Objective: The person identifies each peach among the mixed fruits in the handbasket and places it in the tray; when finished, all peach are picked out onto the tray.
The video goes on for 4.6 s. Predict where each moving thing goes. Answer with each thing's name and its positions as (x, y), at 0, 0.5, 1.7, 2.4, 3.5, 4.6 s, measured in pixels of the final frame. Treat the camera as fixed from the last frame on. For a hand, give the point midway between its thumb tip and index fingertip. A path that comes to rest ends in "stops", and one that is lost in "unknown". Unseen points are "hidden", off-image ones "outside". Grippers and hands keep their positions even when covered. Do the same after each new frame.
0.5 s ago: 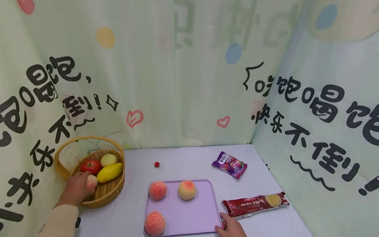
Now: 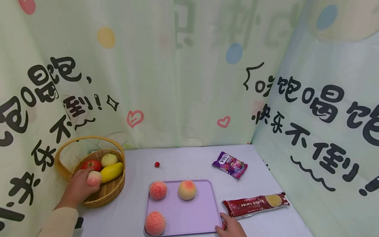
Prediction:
pink and cream peach: (94, 178) (103, 176) (134, 184) (155, 194) (175, 207) (185, 216)
left hand: (104, 176) (115, 174) (145, 180) (164, 191) (184, 206) (194, 215)

